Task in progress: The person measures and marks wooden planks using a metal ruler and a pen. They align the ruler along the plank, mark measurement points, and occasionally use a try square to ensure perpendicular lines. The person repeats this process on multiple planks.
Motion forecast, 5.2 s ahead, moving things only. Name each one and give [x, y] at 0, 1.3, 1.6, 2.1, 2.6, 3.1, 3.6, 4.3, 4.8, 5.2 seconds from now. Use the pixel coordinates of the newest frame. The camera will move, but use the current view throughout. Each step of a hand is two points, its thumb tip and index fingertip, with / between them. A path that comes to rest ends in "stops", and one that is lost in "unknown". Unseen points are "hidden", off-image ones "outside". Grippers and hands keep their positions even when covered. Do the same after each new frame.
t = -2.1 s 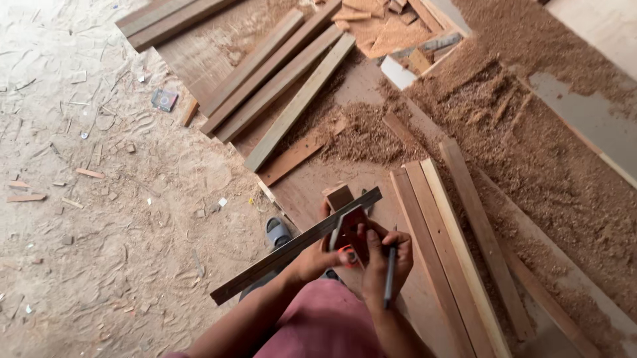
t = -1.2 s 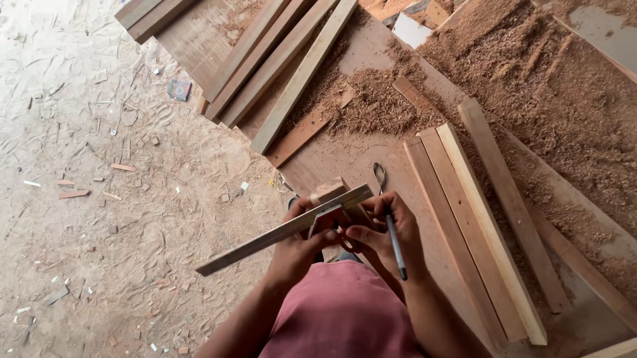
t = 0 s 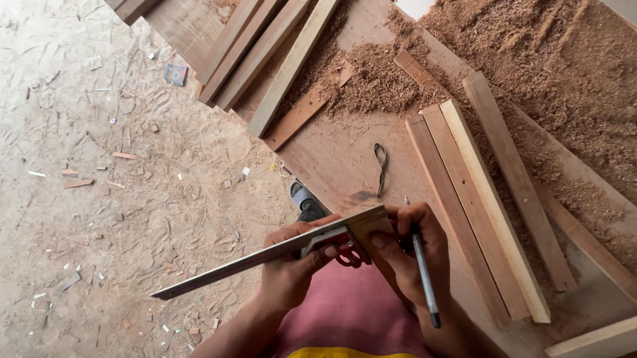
metal combination square with red head: [284, 248] [296, 266] [298, 266] [297, 271] [299, 274] [300, 277] [300, 278] [300, 281] [268, 256] [259, 255]
gray pen: [423, 271] [429, 260] [433, 266] [428, 273] [430, 276] [429, 277] [431, 280] [431, 282] [401, 261] [393, 252]
brown wooden plank: [383, 257] [379, 248] [377, 249] [376, 253] [376, 256] [376, 258] [377, 260] [376, 262] [351, 238] [343, 232]
left hand: [334, 250]/[336, 238] [345, 263]/[344, 240] [344, 264]/[346, 252] [342, 268]/[345, 257] [345, 272]/[348, 254] [344, 274]/[347, 260] [345, 277]/[347, 261] [345, 278]/[345, 265] [314, 251]/[310, 222] [307, 248]/[296, 216]
right hand: [379, 237]/[401, 231] [384, 228]/[394, 219] [384, 230]/[399, 226] [380, 232]/[396, 233] [380, 233]/[400, 237] [380, 236]/[400, 239] [380, 238]/[401, 241] [381, 240]/[401, 243] [350, 213]/[368, 217] [341, 207]/[367, 215]

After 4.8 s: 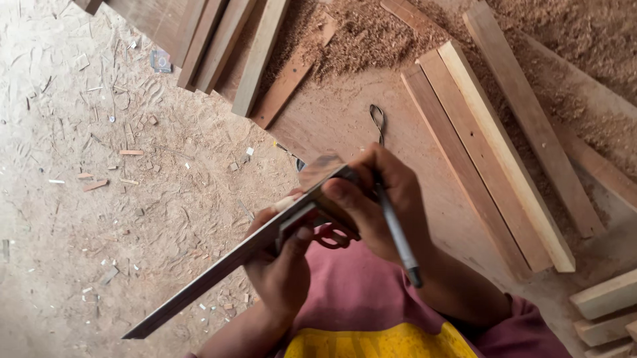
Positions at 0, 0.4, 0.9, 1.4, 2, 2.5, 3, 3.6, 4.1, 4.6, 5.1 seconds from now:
metal combination square with red head: [257, 241] [251, 239] [248, 226] [248, 220] [255, 212] [218, 187] [333, 112] [326, 93] [321, 229] [245, 194] [276, 222]
gray pen: [395, 230] [387, 220] [379, 195] [373, 186] [351, 160] [313, 180] [335, 240] [469, 250] [454, 132] [418, 165] [455, 235]
brown wooden plank: [340, 211] [334, 205] [336, 194] [334, 190] [344, 198] [314, 196] [363, 48] [350, 47] [388, 171] [352, 163] [398, 243]
left hand: [304, 229]/[299, 198] [299, 226]/[286, 193] [301, 206]/[281, 168] [298, 198]/[286, 165] [290, 184]/[300, 169] [227, 179]/[246, 162] [355, 128]/[373, 104] [376, 93]/[393, 77] [365, 244]/[370, 217] [294, 183]/[288, 138] [329, 217]/[313, 221]
right hand: [333, 186]/[356, 186] [324, 180]/[357, 184] [323, 160]/[353, 169] [318, 153]/[348, 163] [306, 143]/[325, 148] [283, 165]/[304, 169] [334, 238]/[344, 216] [423, 225]/[424, 208] [407, 102]/[360, 114] [380, 80]/[363, 103] [399, 193]/[363, 180]

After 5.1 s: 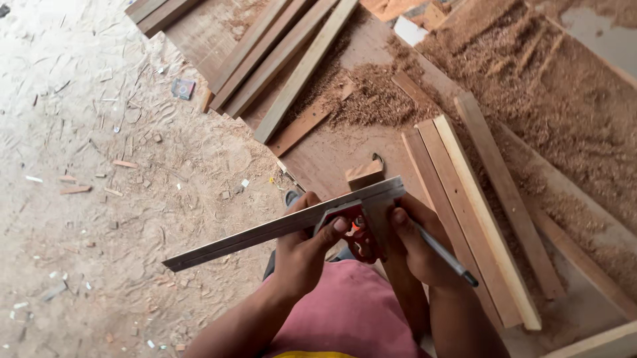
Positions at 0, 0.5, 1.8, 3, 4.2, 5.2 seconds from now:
metal combination square with red head: [297, 221] [285, 233] [276, 253] [291, 266] [286, 263] [281, 271]
gray pen: [442, 252] [453, 276] [423, 309] [429, 299] [419, 295] [415, 301]
brown wooden plank: [395, 254] [396, 262] [381, 270] [373, 262] [365, 259] [361, 264]
left hand: [343, 222]/[326, 227] [336, 234]/[314, 235] [327, 260]/[303, 259] [331, 270]/[312, 260] [323, 267]/[314, 259] [317, 273]/[301, 268]
right hand: [401, 210]/[370, 202] [405, 230]/[386, 228] [381, 259]/[366, 241] [383, 238]/[374, 258] [378, 235]/[356, 245] [370, 240]/[364, 258]

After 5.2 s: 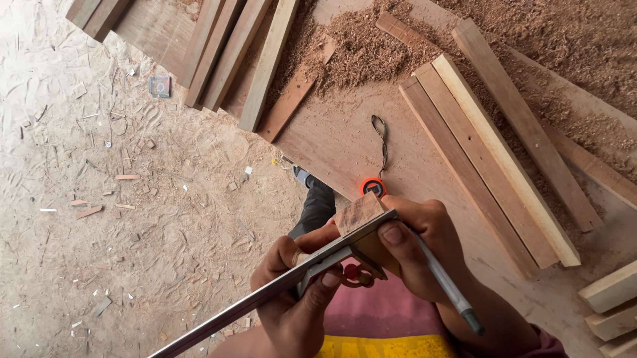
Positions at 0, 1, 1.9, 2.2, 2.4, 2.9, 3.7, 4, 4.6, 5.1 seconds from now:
metal combination square with red head: [294, 275] [278, 266] [296, 264] [294, 266] [291, 264] [253, 196] [266, 219] [296, 160] [320, 115] [320, 115]
gray pen: [444, 278] [426, 261] [440, 247] [435, 251] [432, 248] [395, 183] [374, 145] [381, 162] [424, 247] [423, 229]
brown wooden plank: [377, 250] [366, 235] [376, 235] [372, 235] [371, 233] [378, 191] [430, 196] [441, 197] [440, 215] [428, 191]
left hand: [332, 271]/[315, 266] [324, 256]/[306, 256] [337, 255]/[327, 236] [333, 255]/[324, 248] [333, 250]/[321, 244] [274, 170]/[286, 165] [294, 209]/[300, 214] [329, 161]/[327, 164] [347, 132]/[326, 129] [374, 222]/[363, 194]
right hand: [382, 225]/[380, 239] [375, 209]/[343, 220] [385, 212]/[364, 228] [376, 208]/[362, 230] [373, 204]/[356, 225] [328, 123]/[339, 151] [372, 124]/[386, 136] [379, 131]/[392, 126] [430, 226]/[444, 214] [414, 207]/[427, 193]

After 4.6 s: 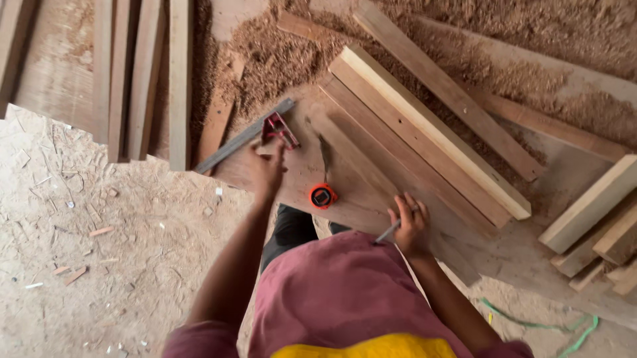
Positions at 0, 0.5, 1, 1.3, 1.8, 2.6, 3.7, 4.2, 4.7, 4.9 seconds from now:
gray pen: [388, 232] [378, 219] [388, 251] [468, 271] [465, 261] [468, 261] [475, 263] [477, 265] [476, 259] [479, 258]
brown wooden plank: [396, 196] [378, 178] stops
orange tape measure: [321, 196] [315, 210] [362, 231] [354, 212] [295, 141] [270, 118] [269, 110] [275, 108] [279, 114] [280, 120]
left hand: [282, 141]/[263, 142] [330, 225]/[315, 199] [369, 248]/[361, 228] [352, 209]/[350, 207] [283, 138]/[271, 136] [289, 132]/[269, 122] [278, 119]/[263, 115] [282, 113]/[279, 112] [276, 114]/[285, 120] [278, 121]/[286, 123]
right hand: [390, 209]/[399, 194] [364, 200]/[372, 183] [369, 236]/[368, 230] [486, 257]/[481, 259] [479, 244]/[479, 250] [471, 246]/[468, 254] [477, 245]/[475, 254] [478, 249]/[474, 255] [481, 245]/[478, 250] [483, 242]/[480, 249]

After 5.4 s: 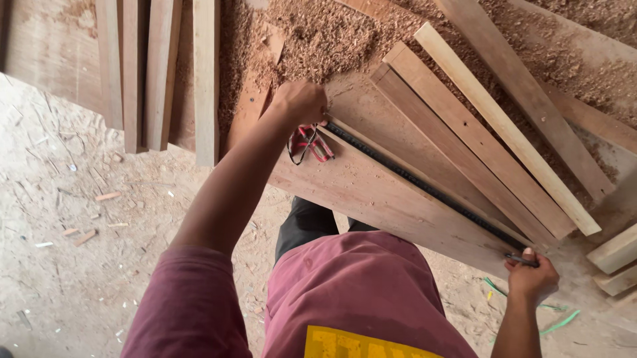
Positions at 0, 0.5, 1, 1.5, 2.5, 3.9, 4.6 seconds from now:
left hand: [322, 114]/[314, 116] [319, 113]/[318, 113] [318, 114]/[317, 114] [319, 117]/[318, 113] [305, 118]/[301, 115] [302, 119]/[302, 116] [313, 117]/[311, 116]
right hand: [530, 243]/[524, 249] [532, 246]/[527, 250] [532, 245]/[528, 249] [531, 247]/[526, 250] [522, 255]/[518, 257] [519, 253]/[518, 257] [517, 250]/[521, 254]

